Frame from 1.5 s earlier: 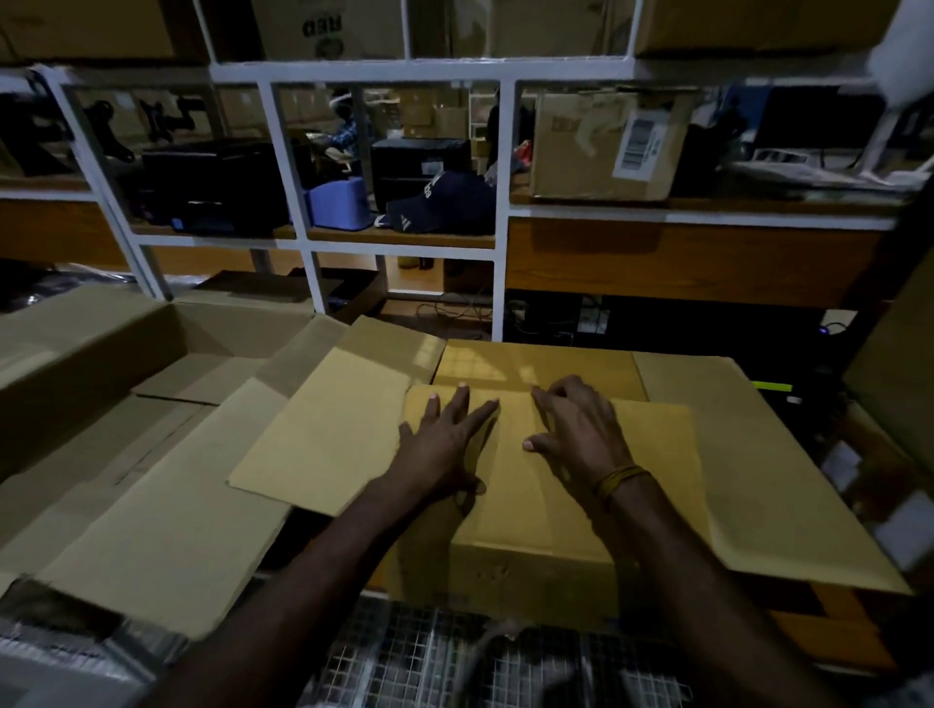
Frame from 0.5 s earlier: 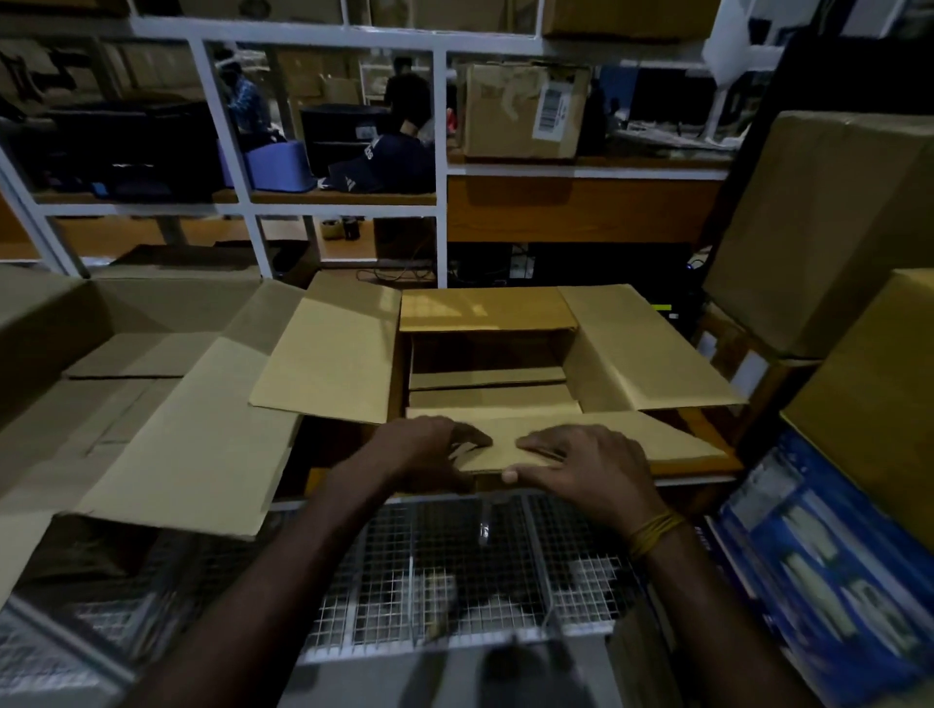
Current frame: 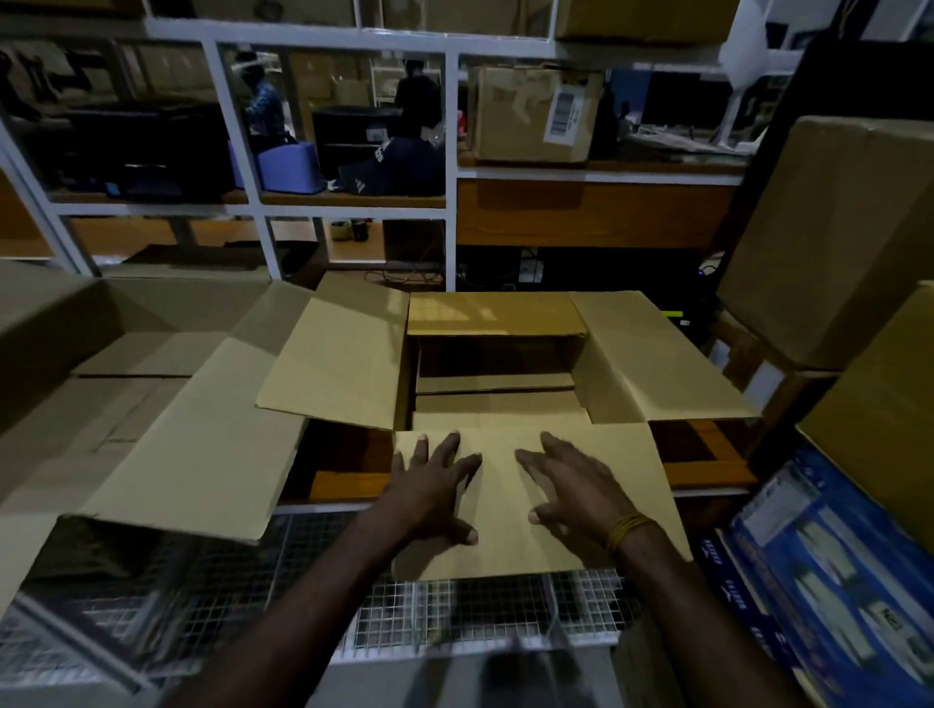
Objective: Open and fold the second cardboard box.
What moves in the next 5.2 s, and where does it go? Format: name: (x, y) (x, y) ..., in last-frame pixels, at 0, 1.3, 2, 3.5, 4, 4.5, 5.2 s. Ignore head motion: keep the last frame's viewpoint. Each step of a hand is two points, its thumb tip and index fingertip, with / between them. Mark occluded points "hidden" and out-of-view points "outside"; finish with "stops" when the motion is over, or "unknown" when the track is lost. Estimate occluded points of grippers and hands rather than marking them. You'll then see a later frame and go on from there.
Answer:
shallow light tan cardboard box: (504, 401) (525, 392) (510, 386) (506, 374) (517, 400) (516, 404) (514, 407)
left hand: (471, 533)/(477, 444) (502, 431)/(485, 410) (499, 368)/(481, 316) (455, 316)/(458, 276) (452, 325)/(453, 298) (451, 325)/(451, 309) (444, 336)/(440, 305)
right hand: (533, 510)/(522, 442) (516, 434)/(510, 415) (512, 380)/(521, 325) (571, 325)/(548, 281) (577, 331)/(564, 303) (575, 325)/(569, 315) (575, 350)/(579, 317)

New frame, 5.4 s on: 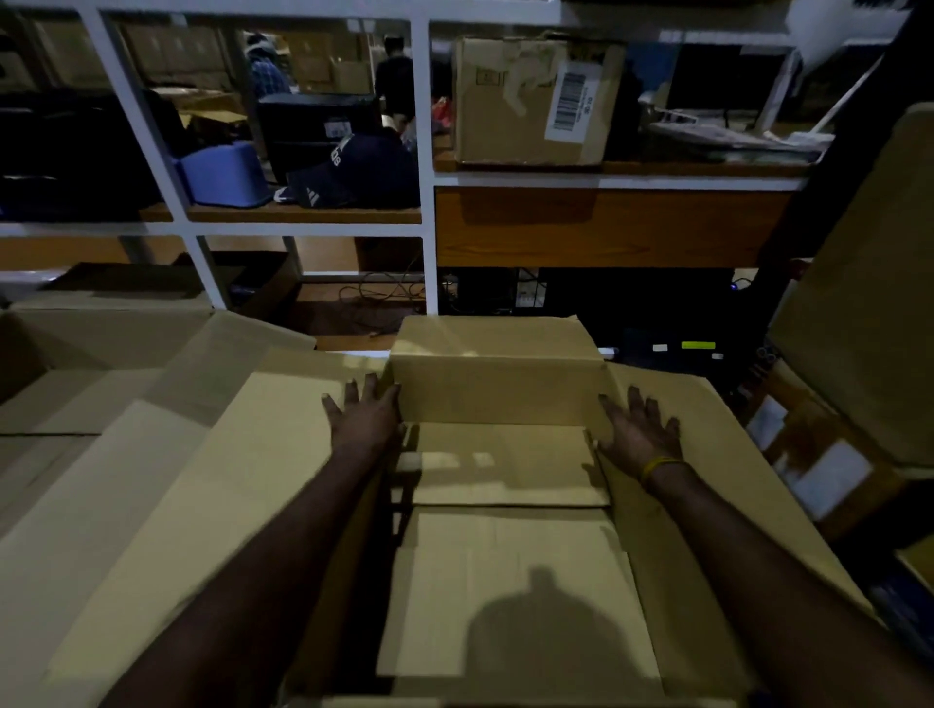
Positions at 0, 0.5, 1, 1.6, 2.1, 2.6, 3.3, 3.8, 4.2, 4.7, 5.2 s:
shallow light tan cardboard box: (504, 511) (498, 549) (470, 610) (495, 617) (525, 594) (392, 615) outside outside outside outside outside
left hand: (401, 424)/(393, 382) (374, 523)/(359, 468) (383, 701)/(348, 624) outside/(382, 675) (391, 689)/(371, 638) outside/(103, 677) outside outside outside outside outside
right hand: (598, 444)/(609, 396) (634, 551)/(655, 499) (607, 700)/(667, 660) outside/(663, 695) outside/(682, 672) outside outside outside outside outside outside

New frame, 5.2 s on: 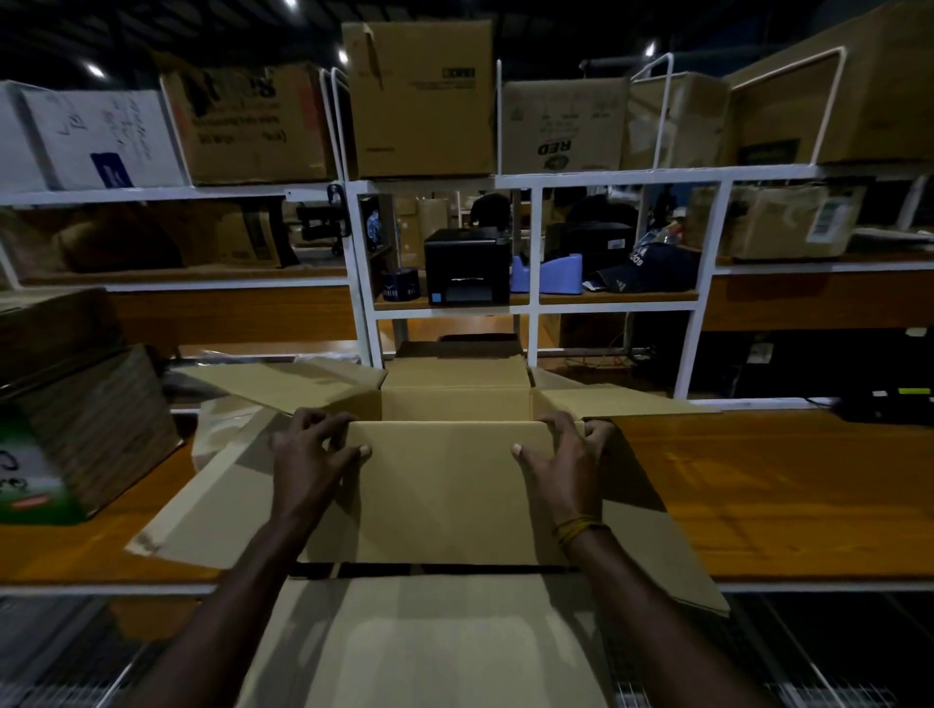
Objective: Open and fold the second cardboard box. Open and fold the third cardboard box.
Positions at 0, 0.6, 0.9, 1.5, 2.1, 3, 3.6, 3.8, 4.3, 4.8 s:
shallow light tan cardboard box: (450, 455) (455, 463) (454, 458) (451, 471) (445, 491) (528, 440) stops
left hand: (364, 451)/(350, 420) (372, 492)/(361, 466) (356, 479)/(359, 466) (378, 496)/(373, 487) (494, 542)/(475, 502) (896, 530)/(876, 484) outside outside outside outside
right hand: (518, 447)/(542, 421) (529, 486)/(541, 464) (540, 484)/(545, 461) (513, 504)/(531, 476) (540, 536)/(555, 491) (918, 535)/(926, 490) outside outside outside outside

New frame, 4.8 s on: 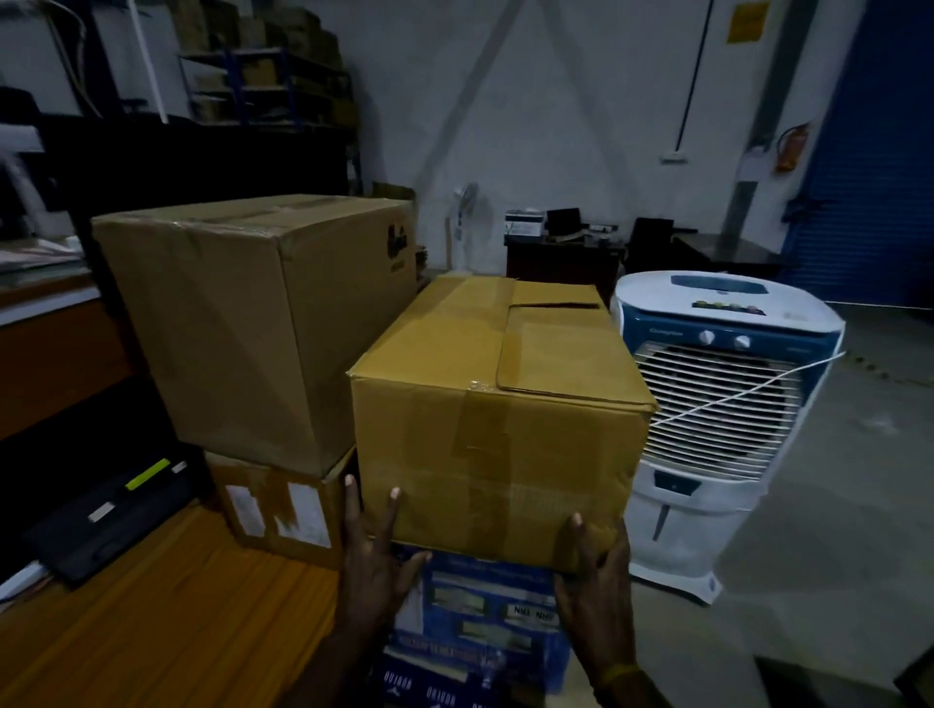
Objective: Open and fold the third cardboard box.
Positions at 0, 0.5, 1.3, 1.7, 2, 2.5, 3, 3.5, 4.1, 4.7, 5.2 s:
taped yellow-brown cardboard box: (501, 416) (509, 423) (544, 448) (375, 616) outside hidden outside outside outside hidden outside
left hand: (431, 546)/(396, 483) (441, 564)/(400, 506) outside unknown
right hand: (555, 583)/(577, 509) (574, 606)/(597, 524) outside outside unknown

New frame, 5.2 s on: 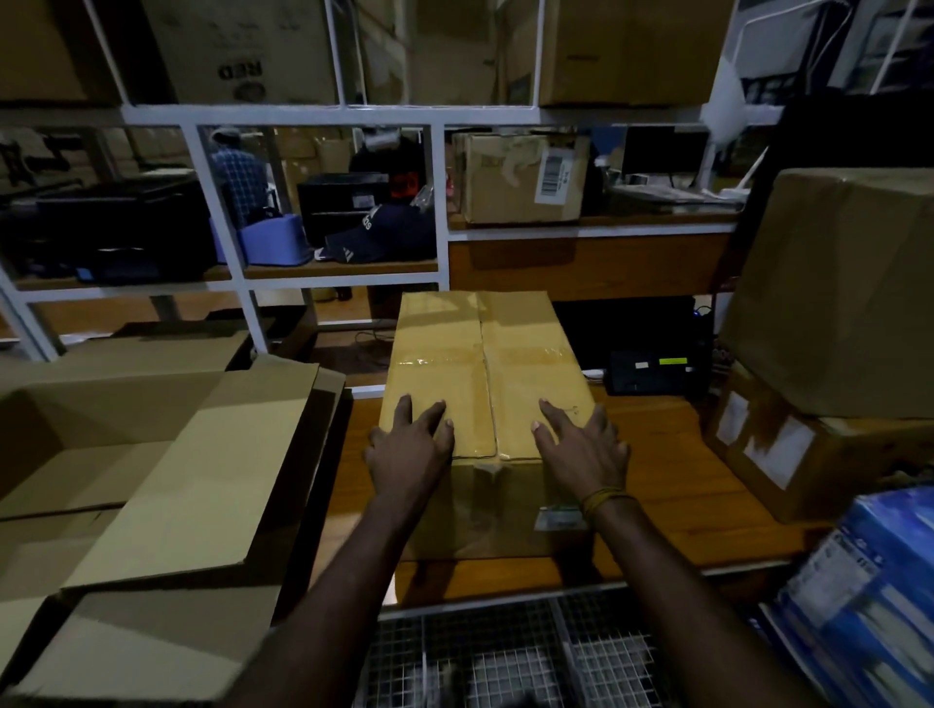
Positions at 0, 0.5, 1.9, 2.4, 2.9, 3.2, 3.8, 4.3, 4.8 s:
taped yellow-brown cardboard box: (489, 420) (489, 420) (468, 429) (494, 430) (517, 432) (506, 432) (519, 434) (533, 423) (524, 423)
left hand: (449, 423)/(437, 400) (447, 412)/(436, 393) (518, 391)/(525, 363) unknown

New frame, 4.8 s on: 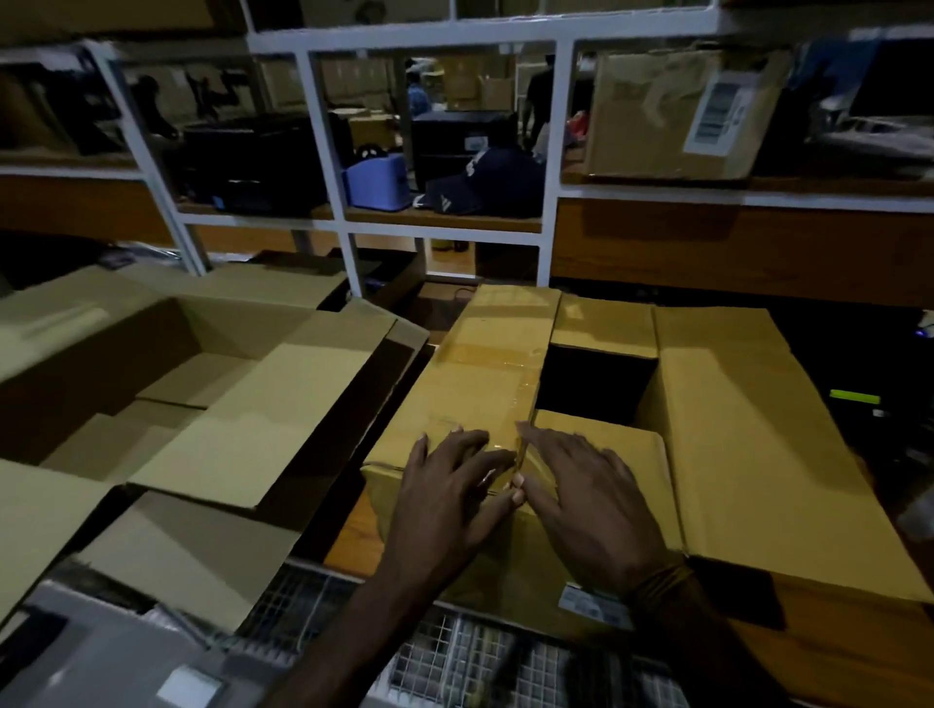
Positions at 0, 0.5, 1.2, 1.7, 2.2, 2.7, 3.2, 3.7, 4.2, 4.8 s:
taped yellow-brown cardboard box: (569, 453) (548, 456) (505, 431) (494, 440) (490, 443) (438, 450) (403, 506) (490, 511) (505, 484) (481, 482)
left hand: (513, 486)/(509, 451) (395, 426)/(392, 360) (315, 428)/(312, 398) (377, 428)/(384, 396) (436, 428)/(455, 346) (416, 375)/(431, 320) (364, 541)/(411, 513) (402, 687)/(454, 568) (451, 557)/(467, 498) (434, 589)/(447, 553)
right hand: (521, 467)/(516, 413) (418, 449)/(446, 342) (339, 452)/(333, 405) (406, 434)/(431, 383) (469, 411)/(488, 343) (459, 398)/(468, 343) (395, 547)/(452, 543) (478, 672)/(497, 554) (507, 574)/(515, 512) (478, 621)/(486, 598)

